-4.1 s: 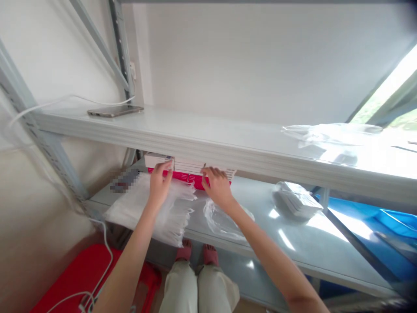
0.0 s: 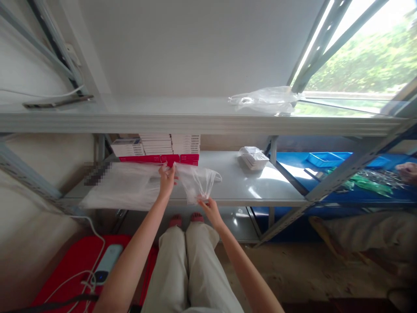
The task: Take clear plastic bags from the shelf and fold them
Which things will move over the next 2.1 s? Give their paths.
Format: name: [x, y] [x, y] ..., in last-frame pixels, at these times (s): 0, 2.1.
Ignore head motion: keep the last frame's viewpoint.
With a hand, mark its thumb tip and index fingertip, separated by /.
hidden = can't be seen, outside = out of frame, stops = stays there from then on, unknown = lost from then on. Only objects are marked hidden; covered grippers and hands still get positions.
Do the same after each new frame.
clear plastic bag: [195, 183] [203, 206]
left hand: [176, 168]/[171, 168] [191, 226]/[192, 220]
right hand: [198, 201]/[196, 198] [180, 188]/[182, 185]

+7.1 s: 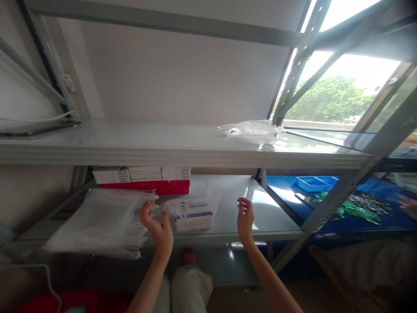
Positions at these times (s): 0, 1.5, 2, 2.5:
clear plastic bag: [194, 209] [193, 223] [193, 220] [193, 217]
right hand: [239, 202]/[235, 199] [214, 212]/[210, 207] [205, 197]/[208, 205] unknown

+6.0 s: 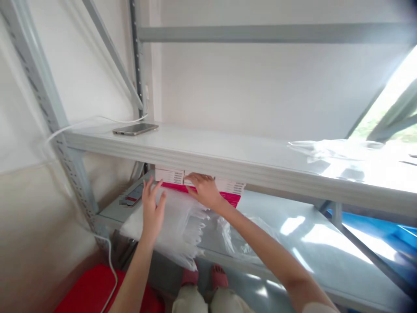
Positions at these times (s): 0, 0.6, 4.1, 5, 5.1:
clear plastic bag: [246, 238] [251, 245] [265, 259] [266, 266] [265, 265]
left hand: [164, 192]/[164, 181] [215, 271]/[217, 260] unknown
right hand: [195, 196]/[193, 188] [254, 237]/[250, 235] [329, 296]/[315, 279] [249, 228]/[254, 231] [248, 225]/[254, 231]

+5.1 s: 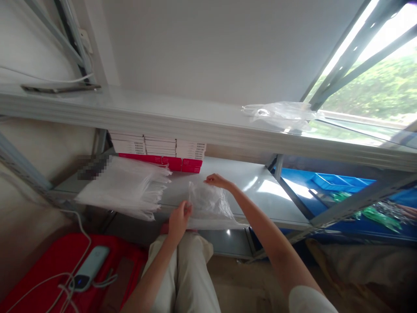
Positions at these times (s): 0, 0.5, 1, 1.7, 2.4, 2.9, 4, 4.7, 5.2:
clear plastic bag: [210, 207] [209, 210] [206, 213] [203, 213] [204, 215] [205, 215] [173, 195] [119, 187] [115, 184]
left hand: [192, 207]/[191, 206] [203, 197]/[198, 196] [197, 191]/[196, 194] [194, 194]/[194, 195] [195, 191]/[191, 188] [197, 194]/[197, 189] [153, 218]/[156, 215] [114, 197]/[100, 204] [117, 192]/[105, 201]
right hand: [203, 182]/[209, 186] [201, 180]/[203, 184] [204, 189]/[201, 189] [216, 196]/[213, 191] [206, 192]/[204, 192] [200, 191]/[199, 185] [168, 162]/[171, 164] [116, 160]/[116, 157] [129, 171]/[122, 168]

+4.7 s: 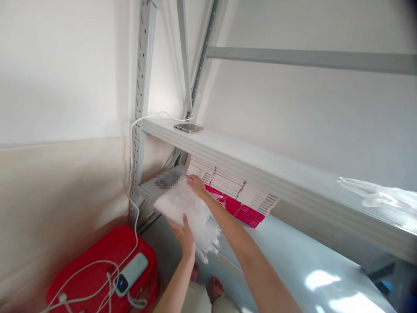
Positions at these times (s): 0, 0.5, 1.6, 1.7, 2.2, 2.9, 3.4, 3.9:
clear plastic bag: [184, 206] [187, 205] [192, 206] [191, 206] [194, 212] [192, 216] [190, 213] hidden
pile of flattened clear plastic bags: [186, 214] [188, 212] [192, 214] [191, 215] [195, 221] [195, 221] [195, 221] [199, 209]
left hand: [182, 215]/[168, 216] [184, 212]/[170, 214] [190, 217]/[170, 217] [189, 218]/[170, 219] [202, 203]/[204, 191] [198, 201]/[199, 196] [164, 217]/[154, 210] [202, 213]/[184, 210]
right hand: [189, 181]/[188, 178] [207, 200]/[202, 194] [223, 208]/[219, 204] [223, 212]/[218, 206] [221, 211]/[218, 208] [223, 210]/[222, 209] [225, 211]/[224, 208] [246, 232]/[243, 227]

